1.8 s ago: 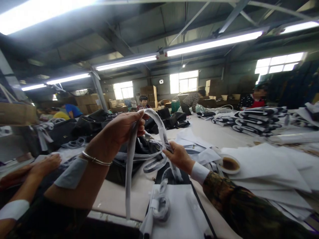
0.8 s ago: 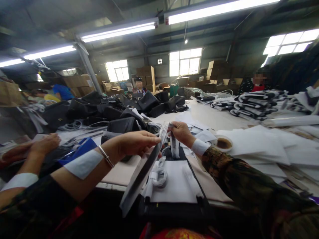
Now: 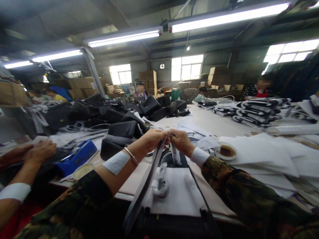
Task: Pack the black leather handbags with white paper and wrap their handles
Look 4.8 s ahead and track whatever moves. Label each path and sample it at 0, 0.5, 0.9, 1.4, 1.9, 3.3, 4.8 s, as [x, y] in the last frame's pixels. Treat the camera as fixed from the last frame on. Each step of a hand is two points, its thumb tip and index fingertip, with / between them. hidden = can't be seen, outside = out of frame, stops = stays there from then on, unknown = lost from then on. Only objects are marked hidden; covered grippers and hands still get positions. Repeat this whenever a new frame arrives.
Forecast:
black bag strap in translucent white sleeve: [161, 145] [162, 149] [163, 155] [156, 110] [152, 124] [159, 121] [171, 141]
left hand: [173, 132]/[169, 137] [172, 140]/[168, 143] [161, 171]/[161, 175] [153, 123]/[154, 123] [144, 82]/[146, 81] [173, 127]/[172, 128] [160, 107]/[162, 105]
right hand: [170, 135]/[166, 137] [170, 138]/[164, 136] [181, 132]/[175, 131] [173, 146]/[172, 146] [177, 167]/[177, 167] [169, 148]/[167, 157] [181, 174]/[190, 189]

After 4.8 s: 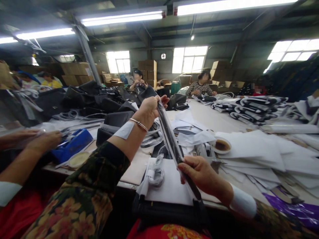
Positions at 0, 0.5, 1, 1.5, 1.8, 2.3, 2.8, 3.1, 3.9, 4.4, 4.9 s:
black bag strap in translucent white sleeve: [168, 133] [188, 127] [202, 124] [168, 136] [161, 130] [165, 137] [167, 140] [166, 139] [165, 143] [160, 141] [164, 147]

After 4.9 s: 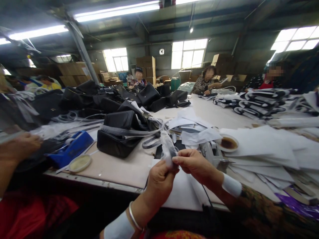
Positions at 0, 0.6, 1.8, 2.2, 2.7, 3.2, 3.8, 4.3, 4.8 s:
black bag strap in translucent white sleeve: [168, 149] [170, 150] [174, 155] [176, 157] [177, 156] [182, 157] [188, 171] [184, 174] [181, 175]
small folded white wrapping paper: [199, 193] [199, 193] [199, 193] [199, 193] [199, 193] [199, 174] [210, 182] [195, 184] [187, 186]
left hand: [177, 170]/[179, 173] [175, 165]/[173, 171] [177, 157]/[172, 166] [181, 158]/[173, 163] [181, 153]/[175, 155] [189, 157]/[185, 163] [193, 185]/[195, 190] [193, 195]/[193, 198] [189, 178]/[184, 187]
right hand: [173, 159]/[181, 165] [173, 162]/[178, 168] [173, 163]/[178, 170] [181, 163]/[181, 162] [177, 156]/[174, 157] [192, 176]/[197, 179] [202, 182]/[197, 183] [194, 178]/[198, 185] [189, 183]/[188, 187]

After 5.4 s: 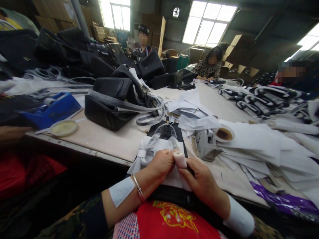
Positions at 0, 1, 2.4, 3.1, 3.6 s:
black bag strap in translucent white sleeve: [174, 149] [174, 151] [180, 150] stops
small folded white wrapping paper: [181, 161] [184, 163] [192, 167] [201, 170] [205, 166]
left hand: [180, 154]/[177, 159] [189, 164]/[180, 171] [190, 168]/[186, 163] [191, 163]/[190, 162] [186, 161]/[184, 165]
right hand: [181, 168]/[181, 170] [186, 158]/[190, 173] [181, 149]/[181, 145] [181, 149]/[181, 144] [189, 157]/[189, 149]

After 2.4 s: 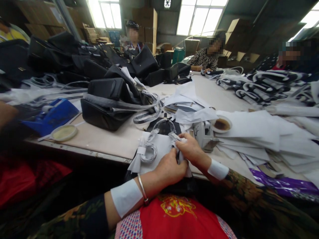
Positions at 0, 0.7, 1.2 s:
small folded white wrapping paper: [183, 158] [182, 158] [180, 152]
left hand: [186, 160]/[182, 156] [187, 155]/[186, 154] [181, 153]/[180, 158]
right hand: [177, 143]/[177, 139] [177, 143]/[177, 138] [185, 149]/[185, 142]

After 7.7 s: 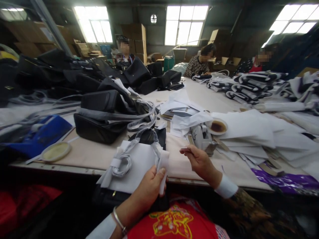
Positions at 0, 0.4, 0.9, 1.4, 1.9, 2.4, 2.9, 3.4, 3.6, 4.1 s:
black bag strap in translucent white sleeve: [158, 156] [154, 158] [153, 153] [153, 157] [151, 155] [153, 155] [155, 155] [156, 157] stops
small folded white wrapping paper: [163, 166] [159, 167] [157, 166] [160, 168] [159, 162] [162, 169] [165, 165] [165, 169] [164, 172] [163, 173]
narrow brown and white cardboard strip: [186, 149] [177, 162] [169, 165] [169, 175] [160, 178] [153, 169] [153, 172] [176, 188] [167, 181] [168, 179]
left hand: [166, 168]/[165, 175] [162, 167]/[163, 176] [159, 168]/[161, 174] [160, 170]/[163, 172] [159, 170]/[162, 171] [163, 170]/[164, 176] [164, 172]/[163, 173] [167, 173]/[169, 177] [166, 175]/[169, 176] [164, 174]/[168, 176]
right hand: [183, 154]/[181, 153] [177, 164]/[178, 168] [174, 164]/[173, 167] [163, 170]/[157, 171] [151, 170]/[155, 169] [153, 167]/[155, 166] [156, 171]/[155, 168] [156, 172]/[157, 173] [165, 176]/[164, 173] [168, 175]/[175, 184]

